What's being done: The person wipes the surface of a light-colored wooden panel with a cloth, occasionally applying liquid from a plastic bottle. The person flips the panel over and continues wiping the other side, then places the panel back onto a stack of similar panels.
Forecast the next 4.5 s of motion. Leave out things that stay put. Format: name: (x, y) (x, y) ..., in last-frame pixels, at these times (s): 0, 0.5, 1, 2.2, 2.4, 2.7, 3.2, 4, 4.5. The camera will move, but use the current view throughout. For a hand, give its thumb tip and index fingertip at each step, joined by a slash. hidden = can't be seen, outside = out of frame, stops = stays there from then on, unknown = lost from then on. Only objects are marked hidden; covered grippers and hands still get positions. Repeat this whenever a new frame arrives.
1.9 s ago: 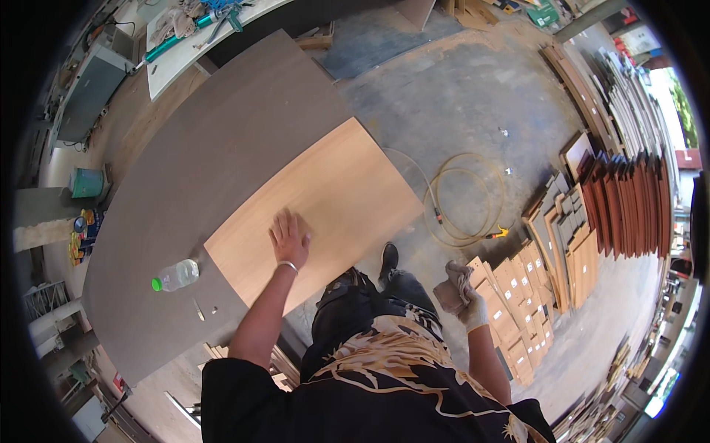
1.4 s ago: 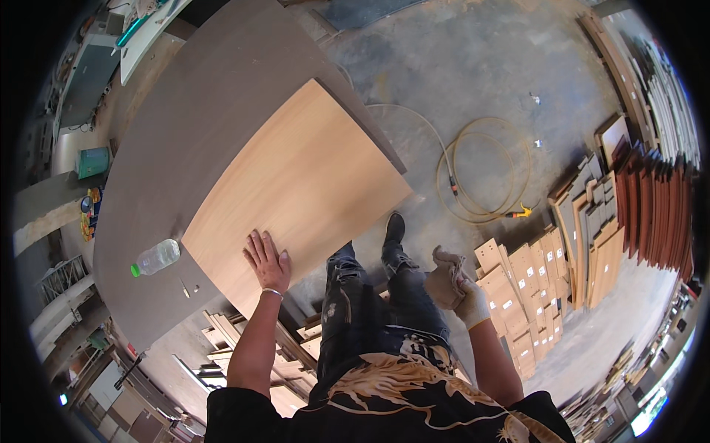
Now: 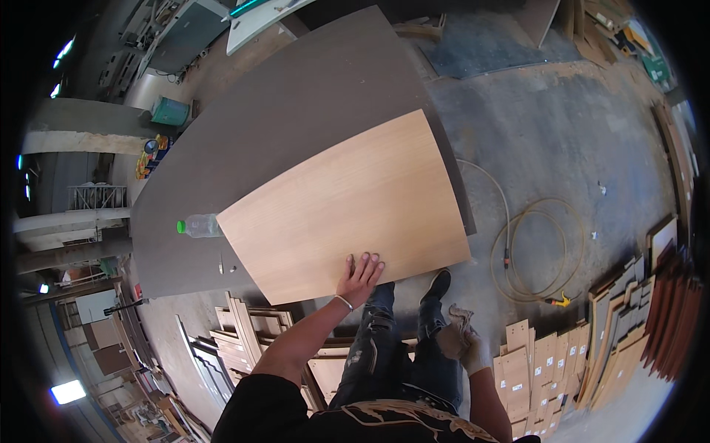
light wooden panel: (351, 208) (365, 214) (370, 219) (370, 210) stops
grey wiping cloth: (455, 333) (464, 335) (457, 330) (465, 300) (464, 275) (412, 290) (316, 203) stops
small metal scraper blade: (221, 262) (221, 262) (221, 262) (221, 262) (221, 262) (221, 262) (221, 261) (438, 150) (425, 109)
left hand: (374, 278)/(383, 261) (386, 275)/(400, 253) (376, 276)/(385, 252) (379, 305)/(374, 279) (366, 311)/(356, 283) (326, 317)/(310, 292) (231, 272)/(229, 274) (392, 243)/(389, 224) (391, 245)/(389, 223)
right hand: (469, 333)/(463, 322) (478, 333)/(470, 322) (471, 331)/(464, 319) (484, 298)/(475, 293) (475, 265)/(468, 260) (422, 278)/(422, 267) (327, 256)/(315, 233) (445, 158)/(443, 161) (433, 107)/(436, 107)

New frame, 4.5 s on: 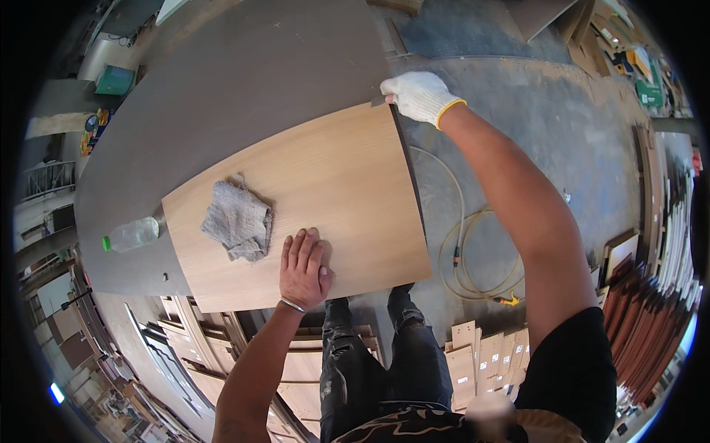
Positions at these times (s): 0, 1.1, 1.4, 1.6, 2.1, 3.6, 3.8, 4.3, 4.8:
small metal scraper blade: (379, 101) (426, 258) (420, 259) (382, 272) (295, 289) (275, 330) (294, 326) (257, 204) (239, 150)
left hand: (323, 267)/(320, 241) (318, 261)/(317, 234) (329, 257)/(330, 233) (292, 262)/(300, 247) (223, 236)/(202, 200) (217, 304)/(216, 302) (226, 306)/(222, 308) (228, 313)/(231, 321) (247, 315)/(254, 314)
right hand: (390, 97)/(394, 97) (433, 274)/(437, 273) (413, 279)/(418, 273) (364, 291)/(369, 284) (272, 309)/(274, 307) (249, 339)/(251, 338) (260, 337)/(262, 335) (199, 238)/(199, 234) (188, 202)/(183, 200)

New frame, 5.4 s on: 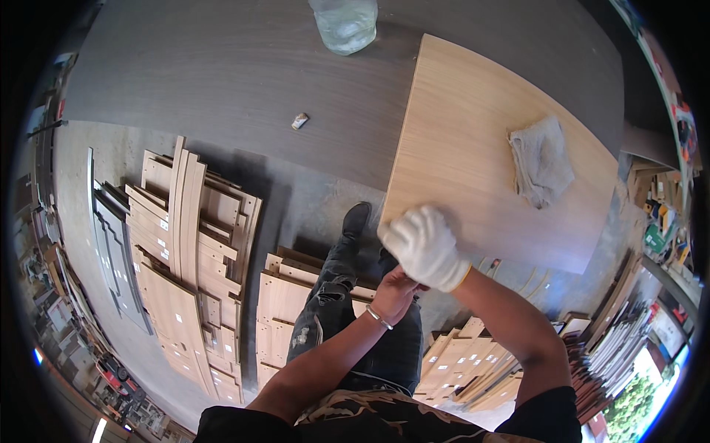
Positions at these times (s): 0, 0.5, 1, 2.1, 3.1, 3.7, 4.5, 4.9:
light wooden panel: (505, 155) (508, 160) (526, 171) stops
grey wiping cloth: (540, 162) (540, 162) (540, 162) (540, 162) (494, 110) (507, 108) (521, 106) (479, 104)
small metal scraper blade: hidden hidden hidden (266, 182) (307, 115) (301, 114) (197, 178) (238, 83)
left hand: (420, 277)/(424, 259) (425, 300)/(432, 290) (347, 290)/(355, 288) (351, 278)/(341, 263) (361, 218)/(362, 217) (321, 113)/(322, 112) (209, 198)/(209, 197) (249, 108)/(232, 97)
right hand: (398, 239)/(393, 226) (382, 265)/(377, 254) (376, 280)/(375, 268) (374, 189)/(381, 155) (474, 123)/(485, 84) (458, 89)/(477, 49) (503, 129)/(516, 103) (463, 126)/(470, 98)

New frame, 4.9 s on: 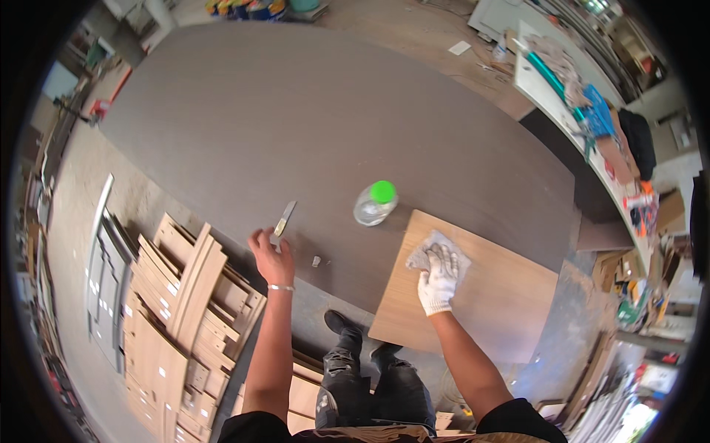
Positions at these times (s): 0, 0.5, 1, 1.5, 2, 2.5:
grey wiping cloth: (438, 257) (481, 324) (461, 335) (493, 339) (440, 315) (486, 376)
clear plastic bottle with green cap: (376, 203) (368, 197) (474, 287) (495, 290) (396, 242) (344, 216)
left hand: (285, 240)/(274, 228) (364, 198)/(347, 170) (443, 274)/(463, 269) (477, 277)/(486, 279) (394, 254)/(404, 234) (341, 260)/(336, 240)
right hand: (427, 270)/(433, 251) (515, 335)/(493, 307) (484, 348)/(478, 325) (519, 351)/(512, 322) (479, 325)/(466, 302) (493, 378)/(488, 370)

